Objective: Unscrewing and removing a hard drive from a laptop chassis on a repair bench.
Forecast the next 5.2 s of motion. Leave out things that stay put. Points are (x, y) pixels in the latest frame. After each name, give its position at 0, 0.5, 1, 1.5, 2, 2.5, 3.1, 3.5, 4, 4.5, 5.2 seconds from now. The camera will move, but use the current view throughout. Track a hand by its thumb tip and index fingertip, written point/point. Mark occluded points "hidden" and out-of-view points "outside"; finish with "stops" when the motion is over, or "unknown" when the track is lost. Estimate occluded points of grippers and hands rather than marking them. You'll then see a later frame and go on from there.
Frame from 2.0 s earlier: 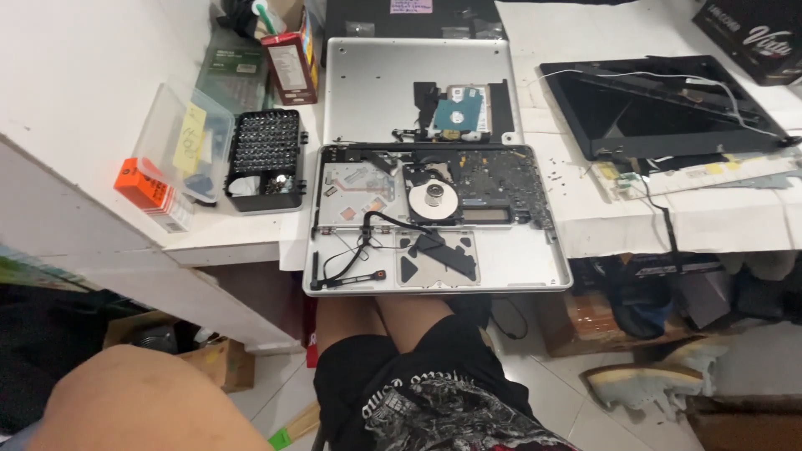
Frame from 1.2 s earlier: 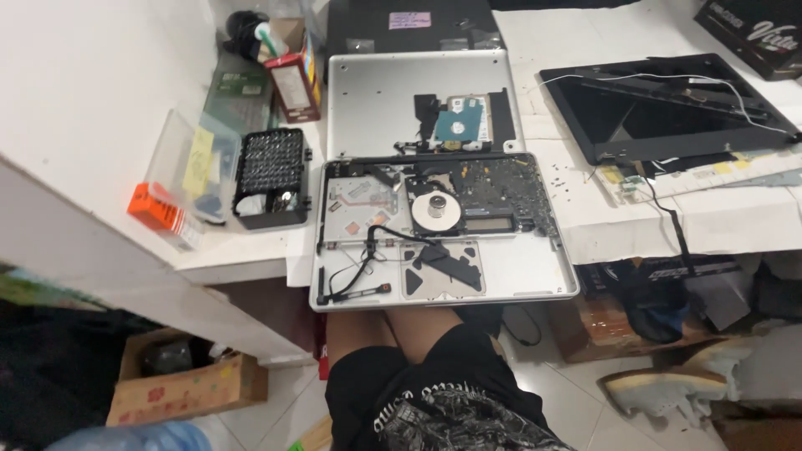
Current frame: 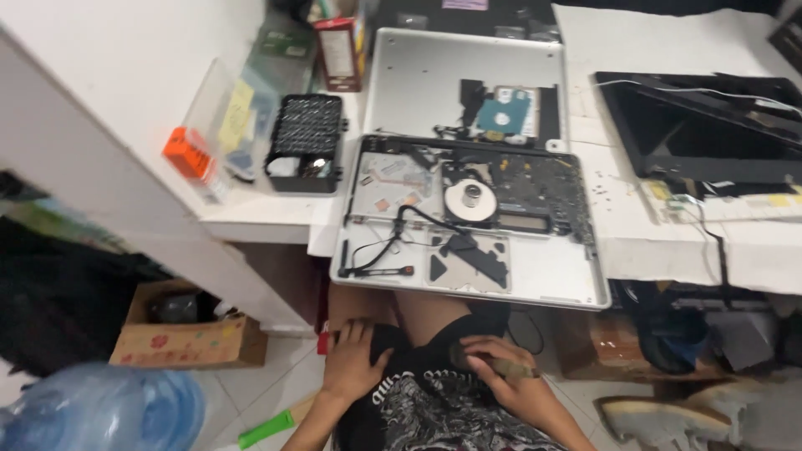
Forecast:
wooden-handled paintbrush: (496, 365) (494, 337) (496, 327) (490, 327) (492, 326) (492, 325) (492, 328) (643, 321) (613, 78) (576, 66) (574, 80)
left hand: (390, 352)/(372, 326) (408, 361)/(403, 357) (411, 357)/(403, 351) (406, 355)/(402, 349) (404, 348)/(397, 344) (395, 334)/(384, 338) (396, 333)/(383, 343) (392, 334)/(380, 343) (390, 335)/(377, 346) (419, 384)/(433, 366) (446, 134)/(444, 132)
right hand: (473, 358)/(465, 355) (484, 329)/(470, 331) (488, 317)/(471, 321) (483, 317)/(470, 323) (486, 317)/(473, 320) (486, 316)/(473, 316) (479, 328)/(473, 323) (611, 324)/(593, 308) (587, 70)/(579, 85) (553, 58)/(553, 77) (547, 75)/(549, 91)

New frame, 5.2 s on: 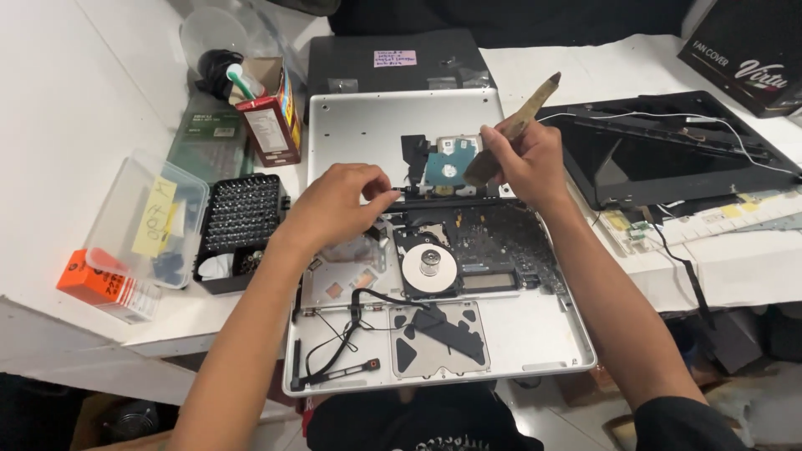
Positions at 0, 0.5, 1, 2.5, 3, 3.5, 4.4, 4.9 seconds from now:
wooden-handled paintbrush: (511, 129) (504, 133) (481, 115) hidden hidden (502, 176) stops
left hand: (391, 204)/(390, 200) (387, 205)/(386, 202) (394, 203)/(386, 209) (394, 194)/(376, 203) (397, 196)/(379, 202) (401, 197)/(382, 202) outside (397, 382)/(414, 382)
right hand: (483, 131)/(489, 144) (474, 138)/(480, 142) (460, 122)/(466, 132) unknown

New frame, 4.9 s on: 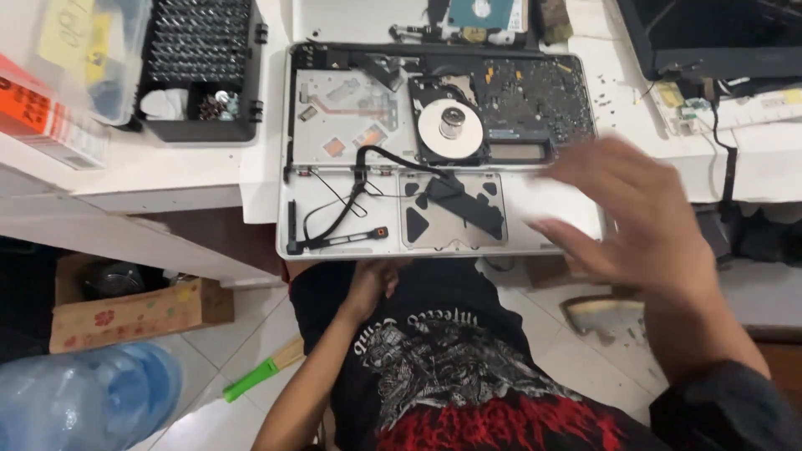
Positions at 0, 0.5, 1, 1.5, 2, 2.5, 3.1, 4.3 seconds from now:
right hand: (532, 222)/(535, 183) (453, 191)/(449, 140) (452, 182)/(445, 139) (453, 174)/(445, 137) (454, 175)/(446, 134) (454, 175)/(448, 139) (454, 175)/(433, 132) (455, 181)/(444, 140)

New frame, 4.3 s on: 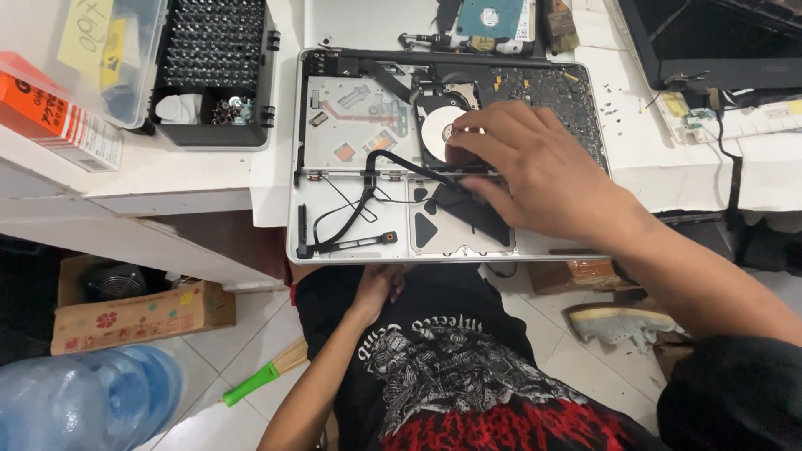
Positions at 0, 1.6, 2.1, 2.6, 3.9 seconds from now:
open hard drive with exposed platter: (449, 124) (466, 16) outside (375, 1) (446, 71)
silver and black precision screwdriver: (467, 43) hidden (465, 47) (503, 17) (734, 135)
left hand: (403, 260)/(410, 269) (481, 36)/outside outside (383, 4)/outside (469, 73)/(466, 60)
right hand: (464, 184)/(453, 142) (445, 88)/outside (495, 41)/(486, 33) (504, 25)/(501, 19) (754, 141)/(763, 154)

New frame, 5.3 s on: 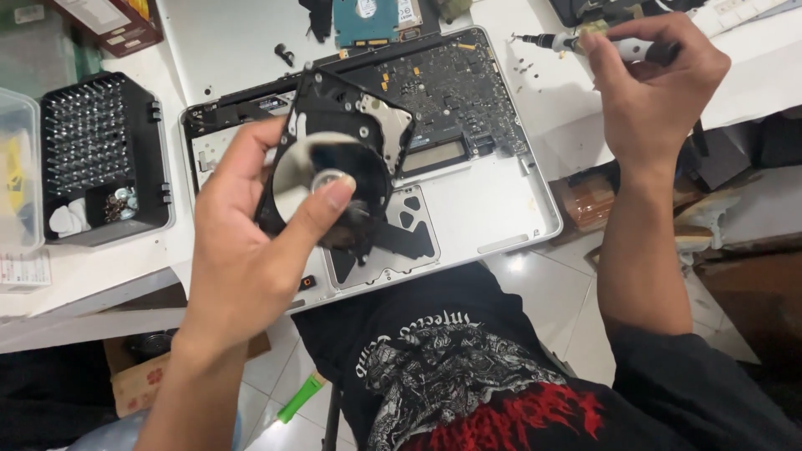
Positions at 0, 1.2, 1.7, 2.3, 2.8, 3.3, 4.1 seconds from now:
open hard drive with exposed platter: (336, 165) (355, 126) (371, 118) (339, 122) stops
silver and black precision screwdriver: (601, 44) (609, 63) (617, 62) (624, 56) (621, 57) (612, 61) (613, 63)
left hand: (348, 187)/(331, 142) (361, 128)/(328, 89) (384, 112)/(358, 77) (518, 46)/(496, 27) (508, 35)/(512, 51) (508, 55)/(516, 49) (513, 56)/(509, 61)
right hand: (589, 25)/(604, 35) (609, 44)/(620, 62) (624, 42)/(634, 61) (643, 37)/(645, 55) (638, 37)/(641, 57) (626, 38)/(633, 61) (631, 39)/(637, 64)

